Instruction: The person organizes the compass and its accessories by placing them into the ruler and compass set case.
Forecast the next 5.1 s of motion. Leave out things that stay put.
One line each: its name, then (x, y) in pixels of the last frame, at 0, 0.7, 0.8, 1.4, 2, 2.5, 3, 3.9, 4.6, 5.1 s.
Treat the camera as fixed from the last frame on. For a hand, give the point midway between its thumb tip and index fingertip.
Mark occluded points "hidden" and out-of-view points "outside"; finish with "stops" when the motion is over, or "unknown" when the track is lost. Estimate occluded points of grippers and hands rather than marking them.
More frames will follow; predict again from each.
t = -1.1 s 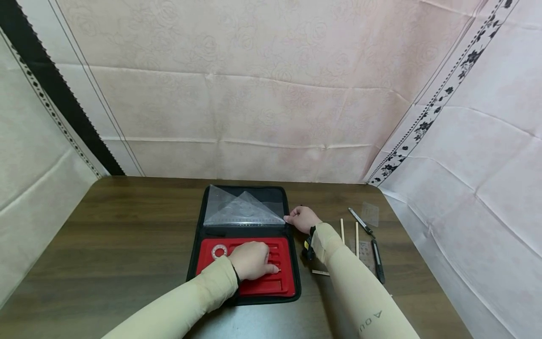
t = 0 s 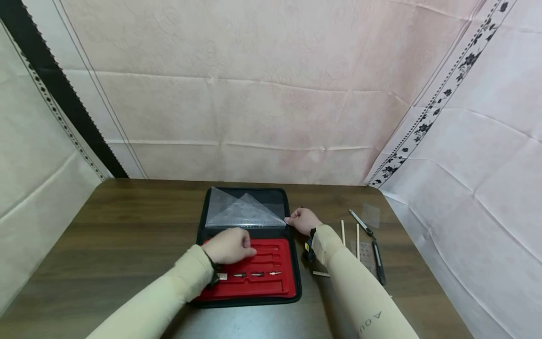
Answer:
wooden pencil: (324, 274) (324, 274) (324, 274) (324, 274) (327, 270) (304, 255) (236, 285) (247, 286) (248, 278) (245, 277)
left hand: (248, 252) (197, 229) (197, 229) (197, 231) (196, 233) (195, 234) (194, 234) (196, 232) (197, 227) (196, 227)
right hand: (287, 221) (287, 221) (288, 221) (320, 264) (335, 273) (306, 259) (238, 290) (252, 291) (251, 284) (248, 280)

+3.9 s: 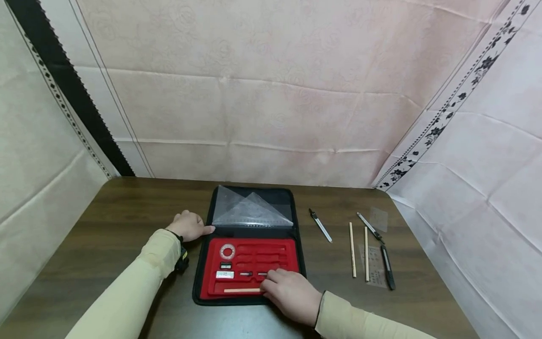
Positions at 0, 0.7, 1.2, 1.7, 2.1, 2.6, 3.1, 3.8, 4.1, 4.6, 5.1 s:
wooden pencil: (258, 290) (258, 281) (255, 280) stops
wooden pencil: (352, 250) (352, 250) (352, 250) (352, 250) (352, 250) (352, 250) (352, 250) (349, 248) (349, 247) (316, 237) (253, 275)
right hand: (260, 294) (259, 287) (257, 283) (251, 285) (254, 286) (258, 286) (293, 253) (347, 237) (347, 240) (308, 235) (249, 280)

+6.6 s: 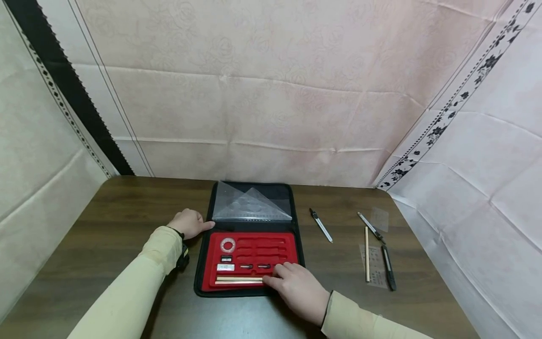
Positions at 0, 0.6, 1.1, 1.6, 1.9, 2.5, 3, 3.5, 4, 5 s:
wooden pencil: (252, 279) (253, 277) (252, 280) (249, 282) (241, 283) stops
wooden pencil: (367, 254) (367, 254) (367, 254) (367, 254) (367, 254) (367, 256) (365, 252) (357, 237) (286, 249) (241, 277)
right hand: (266, 285) (265, 285) (266, 282) (271, 279) (303, 243) (362, 232) (364, 237) (352, 233) (277, 249) (237, 281)

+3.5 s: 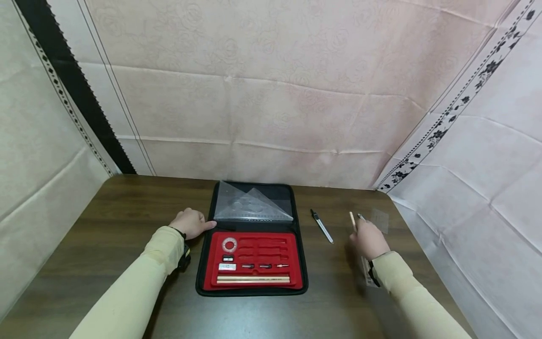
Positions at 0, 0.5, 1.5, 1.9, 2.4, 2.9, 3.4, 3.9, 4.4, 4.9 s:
wooden pencil: (358, 238) (289, 249) (244, 276) (244, 276) (244, 276) (252, 275) stops
right hand: (353, 234) (279, 248) (239, 280) (238, 281) (239, 281) (259, 284) (263, 284) (255, 284) (249, 286) (260, 280)

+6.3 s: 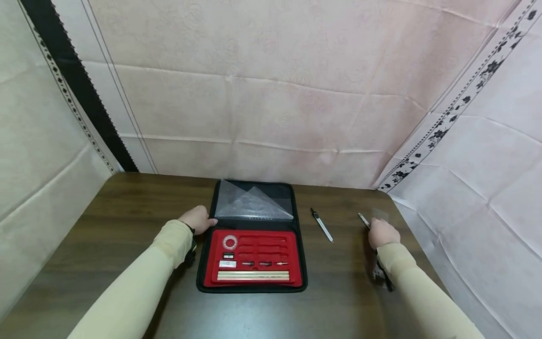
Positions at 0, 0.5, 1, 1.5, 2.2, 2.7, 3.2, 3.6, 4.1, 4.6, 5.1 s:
silver compass with black top: (369, 226) (369, 225) (299, 224) (264, 247) stops
right hand: (373, 229) (368, 229) (300, 229) (265, 251) (261, 255) (261, 254) (271, 253) (274, 255) (270, 256) (276, 237) (310, 212)

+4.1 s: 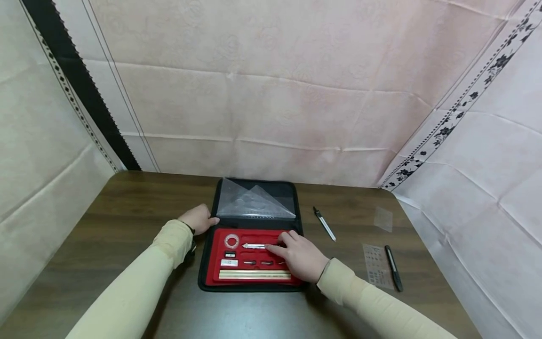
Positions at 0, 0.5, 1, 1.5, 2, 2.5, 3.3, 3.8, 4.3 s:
slim silver divider compass with black top: (324, 224) (324, 224) (317, 217) (319, 216) (320, 219) (321, 219) (315, 220) (266, 244) (260, 253)
right hand: (272, 255) (278, 237) (312, 211) (316, 212) (319, 217) (321, 219) (315, 208) (277, 237) (269, 251)

